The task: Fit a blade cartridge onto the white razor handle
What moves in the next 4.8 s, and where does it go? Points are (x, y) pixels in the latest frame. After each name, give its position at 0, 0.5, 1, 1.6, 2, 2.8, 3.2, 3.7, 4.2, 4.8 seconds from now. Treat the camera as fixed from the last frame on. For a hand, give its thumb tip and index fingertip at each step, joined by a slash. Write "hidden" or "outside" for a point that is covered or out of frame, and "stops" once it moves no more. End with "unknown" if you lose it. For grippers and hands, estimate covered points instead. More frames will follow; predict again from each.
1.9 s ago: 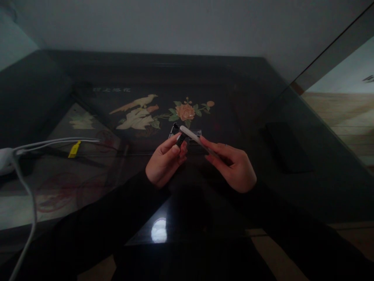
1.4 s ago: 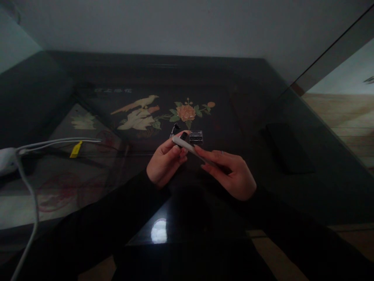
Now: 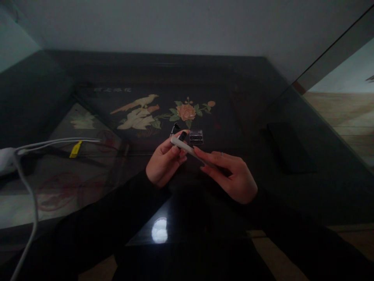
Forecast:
white razor handle: (189, 149) (198, 141) (194, 145) (194, 145) (195, 143) (195, 145) (196, 143) (190, 148) (198, 141) (189, 149)
left hand: (180, 146)/(186, 133) (181, 149)/(186, 137) (181, 147)/(187, 133) (181, 148)/(186, 135) (181, 148)/(186, 136) (181, 148)/(186, 136) (181, 149)/(187, 136) (181, 147)/(187, 133) (180, 150)/(185, 141) (180, 147)/(186, 134)
right hand: (203, 167)/(191, 150) (207, 158)/(198, 140) (205, 164)/(194, 145) (205, 161)/(195, 144) (206, 160)/(196, 142) (206, 161)/(196, 143) (207, 161)/(196, 143) (204, 165)/(193, 148) (207, 158)/(197, 140) (203, 166)/(191, 149)

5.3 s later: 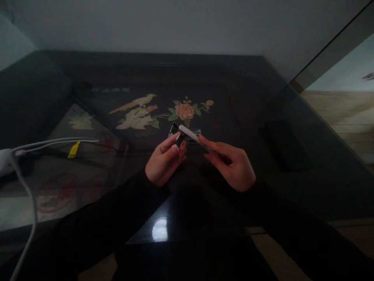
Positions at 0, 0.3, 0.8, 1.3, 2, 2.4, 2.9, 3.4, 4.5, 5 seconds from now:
white razor handle: (196, 139) (194, 141) (192, 143) (195, 140) (194, 142) (195, 140) (190, 145) (198, 139) (198, 138) (190, 147)
left hand: (182, 147)/(185, 139) (181, 145)/(186, 133) (181, 145)/(187, 133) (181, 146)/(185, 136) (182, 146)/(186, 133) (182, 146)/(186, 136) (181, 143)/(187, 132) (183, 146)/(185, 140) (183, 146)/(186, 140) (181, 143)/(187, 131)
right hand: (206, 155)/(196, 137) (205, 159)/(194, 141) (204, 159)/(192, 143) (206, 157)/(196, 140) (206, 158)/(196, 141) (206, 157)/(197, 139) (204, 162)/(193, 145) (207, 156)/(198, 138) (207, 156)/(199, 138) (203, 164)/(192, 147)

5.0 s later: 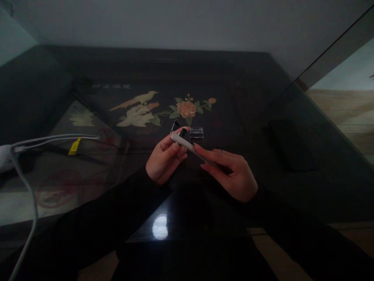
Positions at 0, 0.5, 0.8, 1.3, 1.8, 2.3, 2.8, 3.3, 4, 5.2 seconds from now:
white razor handle: (190, 147) (198, 138) (195, 141) (190, 145) (197, 137) (190, 145) (197, 137) (191, 143) (197, 138) (216, 122)
left hand: (180, 143)/(187, 130) (183, 147)/(185, 138) (182, 146)/(187, 132) (181, 142)/(187, 130) (182, 146)/(185, 139) (181, 141)/(187, 129) (182, 146)/(186, 137) (182, 143)/(187, 130) (182, 146)/(185, 138) (181, 141)/(183, 127)
right hand: (203, 164)/(192, 146) (207, 156)/(198, 137) (205, 159)/(196, 139) (203, 164)/(192, 146) (206, 156)/(197, 137) (203, 163)/(190, 146) (206, 156)/(197, 137) (203, 162)/(192, 143) (207, 156)/(198, 138) (218, 141)/(214, 120)

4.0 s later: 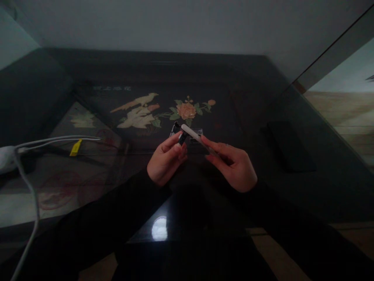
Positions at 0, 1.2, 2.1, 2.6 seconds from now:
white razor handle: (198, 138) (216, 123) (213, 128) (208, 125)
black blade cartridge: (182, 138) (180, 132) (192, 146) (195, 149)
left hand: (184, 146)/(186, 139) (182, 141)/(184, 127) (200, 158)/(195, 140) (202, 161)/(196, 141)
right hand: (207, 156)/(199, 138) (218, 141)/(214, 121) (219, 136)/(214, 125) (212, 132)/(208, 123)

